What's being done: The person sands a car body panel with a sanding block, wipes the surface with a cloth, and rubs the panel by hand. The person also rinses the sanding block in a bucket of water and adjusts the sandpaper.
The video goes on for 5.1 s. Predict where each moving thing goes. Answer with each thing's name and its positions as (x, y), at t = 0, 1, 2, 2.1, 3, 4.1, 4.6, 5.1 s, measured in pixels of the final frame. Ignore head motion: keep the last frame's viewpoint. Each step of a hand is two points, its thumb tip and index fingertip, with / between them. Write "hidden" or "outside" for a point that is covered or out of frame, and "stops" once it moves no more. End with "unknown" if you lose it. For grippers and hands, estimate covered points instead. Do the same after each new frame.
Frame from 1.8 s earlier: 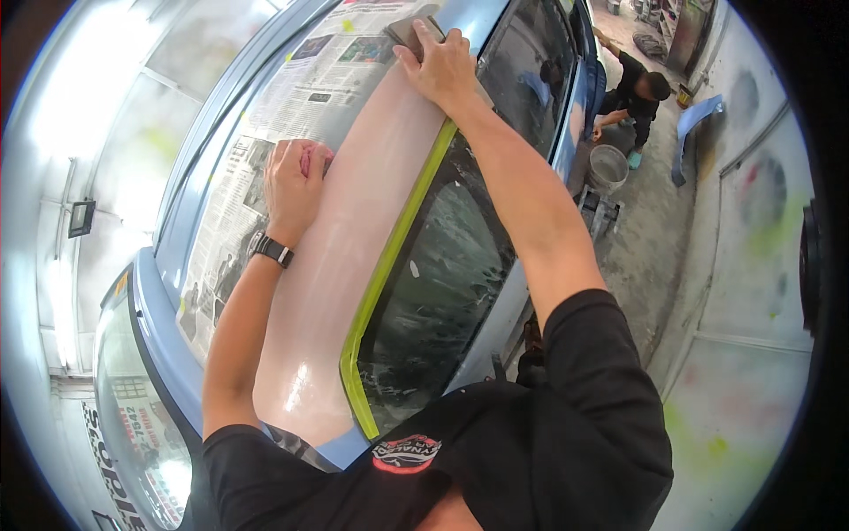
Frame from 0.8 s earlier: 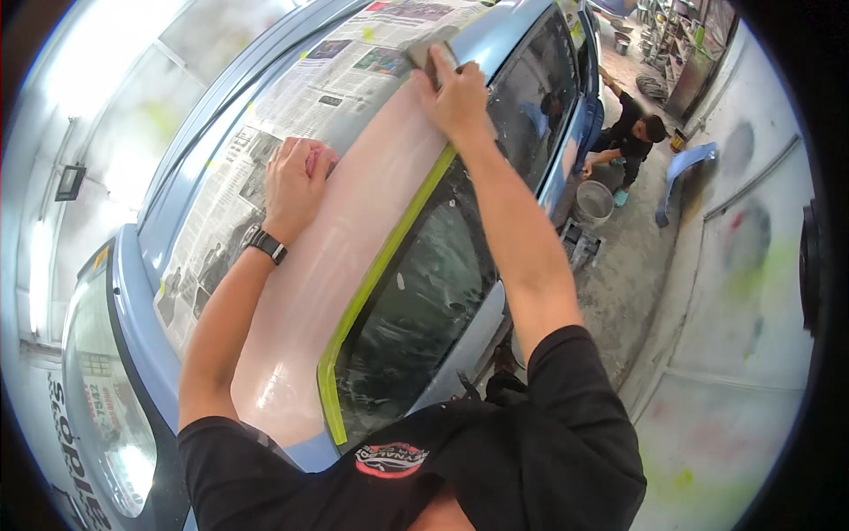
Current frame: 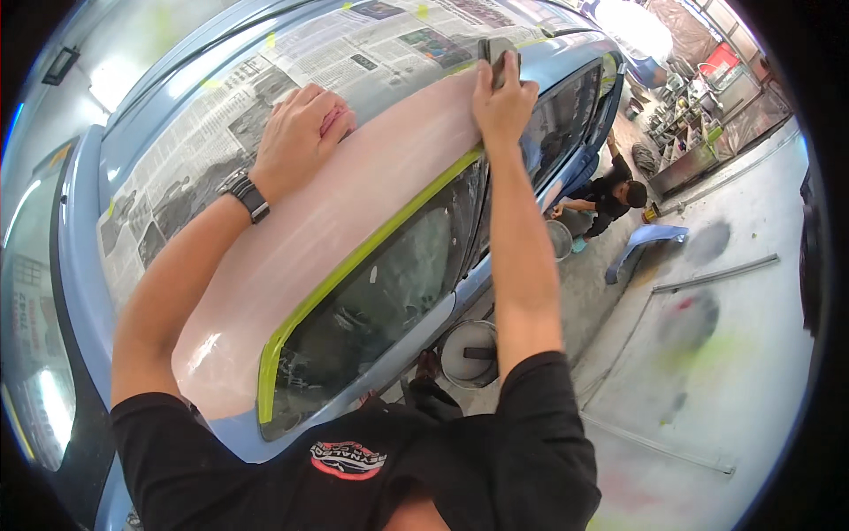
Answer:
sanding block wrapped in sandpaper: (499, 61) (491, 65) (467, 73) (397, 126) (420, 110) (414, 121) (451, 85) (466, 85)
pink cloth: (332, 121) (330, 118) (326, 122) (310, 126) (312, 120) (314, 120) (318, 118) (328, 117)
left hand: (347, 119)/(340, 116) (344, 117)/(335, 118) (337, 118)/(331, 119) (325, 122)/(316, 123) (326, 117)/(317, 118) (332, 116)/(321, 117) (335, 115)/(326, 114) (345, 113)/(335, 111)
right hand: (478, 65)/(507, 51) (468, 77)/(498, 62) (441, 86)/(472, 66) (369, 148)/(402, 111) (390, 130)/(424, 99) (385, 152)/(415, 111) (418, 103)/(457, 73) (441, 94)/(477, 70)

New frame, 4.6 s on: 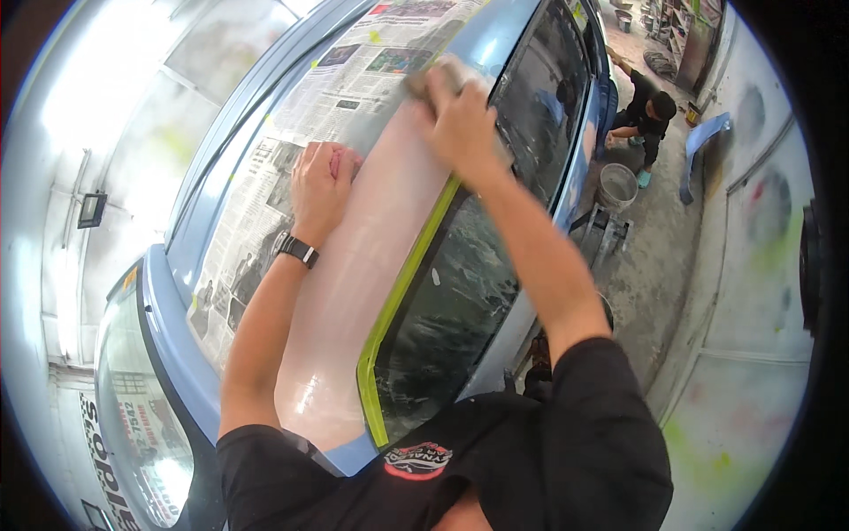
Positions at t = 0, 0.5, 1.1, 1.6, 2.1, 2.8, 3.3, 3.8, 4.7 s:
sanding block wrapped in sandpaper: (435, 84) (448, 76) (442, 62) (433, 83) (422, 107) (438, 94) (392, 287) (605, 450) (594, 443)
pink cloth: (338, 162) (346, 158) (347, 159) (336, 166) (331, 170) (337, 166) (332, 160) (324, 177) (324, 177)
left hand: (352, 153)/(345, 156) (359, 148)/(352, 150) (357, 155)/(352, 158) (348, 156)/(342, 161) (342, 159)/(339, 165) (348, 152)/(345, 156) (329, 149)/(325, 133) (420, 211)/(429, 153) (469, 154)/(464, 103)
right hand: (417, 112)/(433, 71) (432, 95)/(449, 59) (430, 83)/(442, 55) (416, 104)/(430, 74) (408, 135)/(420, 96) (425, 127)/(434, 87) (385, 319)/(373, 279) (603, 433)/(605, 440) (599, 428)/(595, 430)

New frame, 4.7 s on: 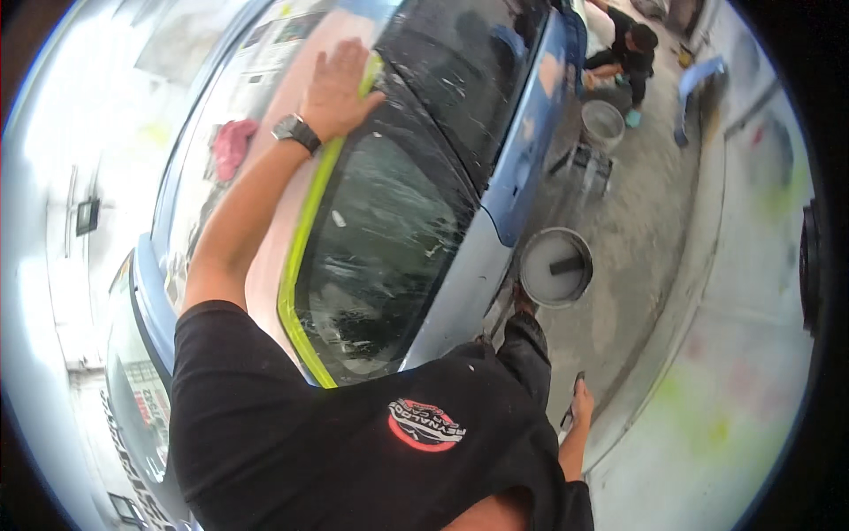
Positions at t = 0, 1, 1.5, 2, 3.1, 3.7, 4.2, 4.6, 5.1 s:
sanding block wrapped in sandpaper: (574, 396) (581, 397) (581, 391) hidden (580, 389) (582, 393) (575, 387) (563, 393) (567, 338)
left hand: (377, 93)/(362, 46) (415, 23)/outside (370, 128)/(340, 82) (316, 244)/(286, 192) (378, 76)/(348, 34) (411, 43)/(386, 2) (365, 142)/(345, 87) (313, 276)/(294, 217) (381, 275)/(383, 240)
right hand: (579, 379)/(577, 381) (578, 395)/(573, 402) (582, 387)/(579, 395) (564, 398)/(563, 408) (579, 381)/(578, 386) (580, 389)/(577, 400) (573, 379)/(576, 384) (563, 388)/(563, 392) (593, 316)/(572, 303)

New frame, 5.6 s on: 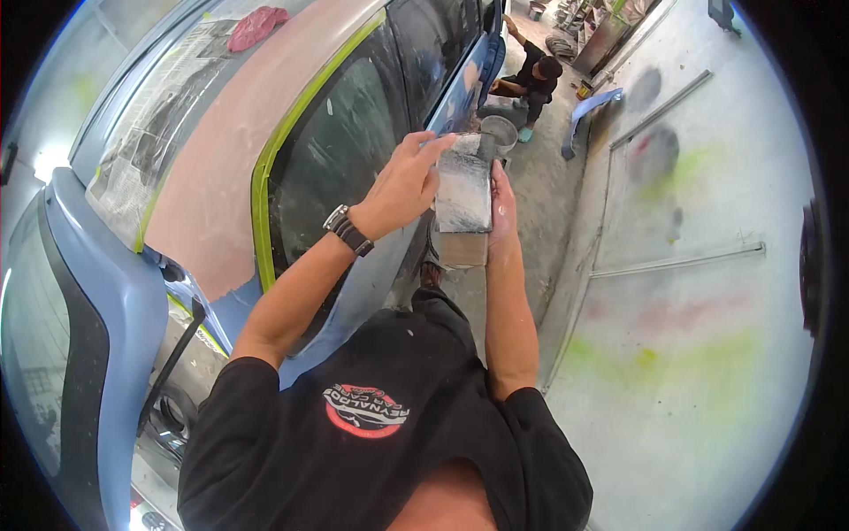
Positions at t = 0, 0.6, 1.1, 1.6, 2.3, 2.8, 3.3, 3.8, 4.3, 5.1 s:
sanding block wrapped in sandpaper: (463, 196) (449, 201) (484, 285) (463, 267) (442, 271) (476, 261) (468, 229) (406, 95) (337, 48) outside
pink cloth: (257, 28) (257, 28) (372, 20) (458, 254) (453, 227) (448, 195) (320, 43) (365, 26) (275, 41) (289, 30)
left hand: (433, 172)/(448, 136) (333, 38)/(310, 13) (390, 25)/(382, 17) (454, 256)/(456, 248) (436, 258)/(430, 258) (449, 195)/(454, 193) (325, 57)/(329, 35) (359, 37)/(380, 22) (270, 41)/(279, 38) (280, 34)/(287, 31)
right hand: (495, 162)/(466, 154) (478, 168)/(439, 172) (498, 256)/(481, 258) (465, 249)/(463, 258) (440, 254)/(449, 257) (486, 240)/(480, 244) (467, 199)/(466, 204) (396, 89)/(412, 81) (321, 64)/(348, 31) outside

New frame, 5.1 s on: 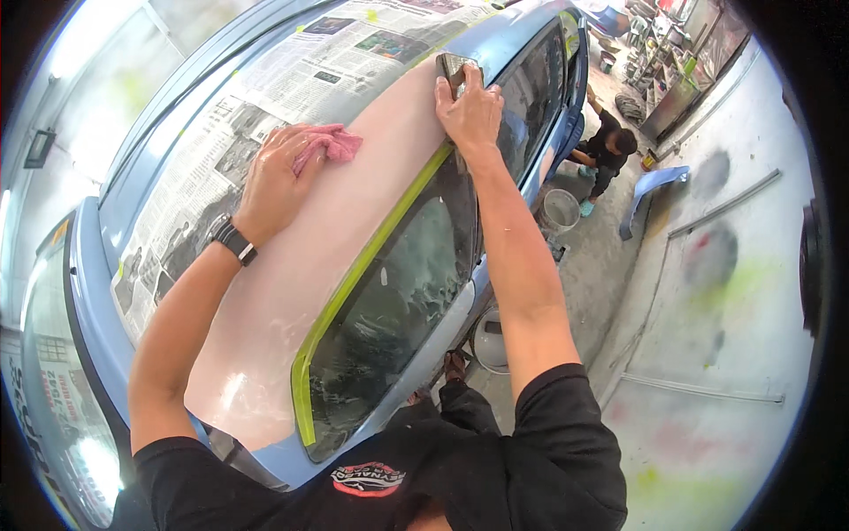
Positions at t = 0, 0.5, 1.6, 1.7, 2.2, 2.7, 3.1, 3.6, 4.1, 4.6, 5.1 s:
sanding block wrapped in sandpaper: (456, 76) (389, 160) (441, 72) (466, 63) (469, 63) (452, 71) (468, 69) (450, 73) (356, 181) (355, 158) (370, 152)
pink cloth: (332, 145) (321, 142) (322, 127) (334, 124) (339, 118) (331, 124) (335, 122) (320, 130) (305, 134) stops
left hand: (318, 152)/(328, 145) (310, 150)/(316, 135) (313, 130)/(319, 120) (325, 130)/(328, 120) (319, 135)/(321, 124) (319, 133)/(322, 124) (323, 130)/(328, 123) (312, 138)/(316, 126) (297, 141)/(301, 131) stops
right hand: (437, 81)/(467, 65) (369, 156)/(409, 123) (423, 92)/(458, 65) (442, 73)/(478, 53) (428, 84)/(462, 62) (419, 93)/(455, 66) (437, 85)/(471, 62) (425, 77)/(456, 55) (337, 195)/(363, 143) (348, 164)/(376, 115) (359, 169)/(387, 120)

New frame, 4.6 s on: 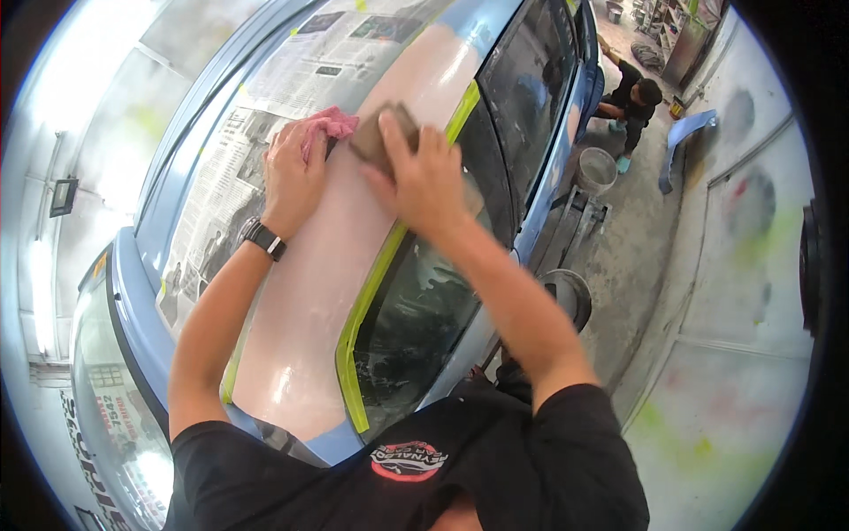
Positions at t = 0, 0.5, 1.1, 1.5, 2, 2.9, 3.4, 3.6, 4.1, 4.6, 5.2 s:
sanding block wrapped in sandpaper: (387, 139) (402, 132) (467, 41) (422, 102) (408, 117) (390, 135) (391, 137) (468, 30) (480, 11) (474, 33) (466, 39)
pink cloth: (330, 126) (334, 124) (356, 115) (350, 118) (324, 114) (323, 120) (329, 117) (343, 104) (355, 102) stops
left hand: (327, 131)/(332, 121) (327, 131)/(330, 120) (344, 126)/(346, 116) (335, 129)/(340, 116) (318, 119)/(323, 111) (317, 124)/(316, 118) (320, 122)/(324, 116) (337, 111)/(338, 107) (339, 116)/(338, 109) (333, 118)/(332, 111) (336, 110)/(334, 103)
right hand: (381, 146)/(401, 95) (394, 150)/(413, 98) (444, 63)/(471, 31) (408, 123)/(430, 72) (401, 129)/(421, 78) (384, 136)/(409, 87) (380, 136)/(403, 87) (444, 43)/(473, 17) (452, 27)/(481, 5) (441, 56)/(469, 25) (442, 59)/(471, 29)

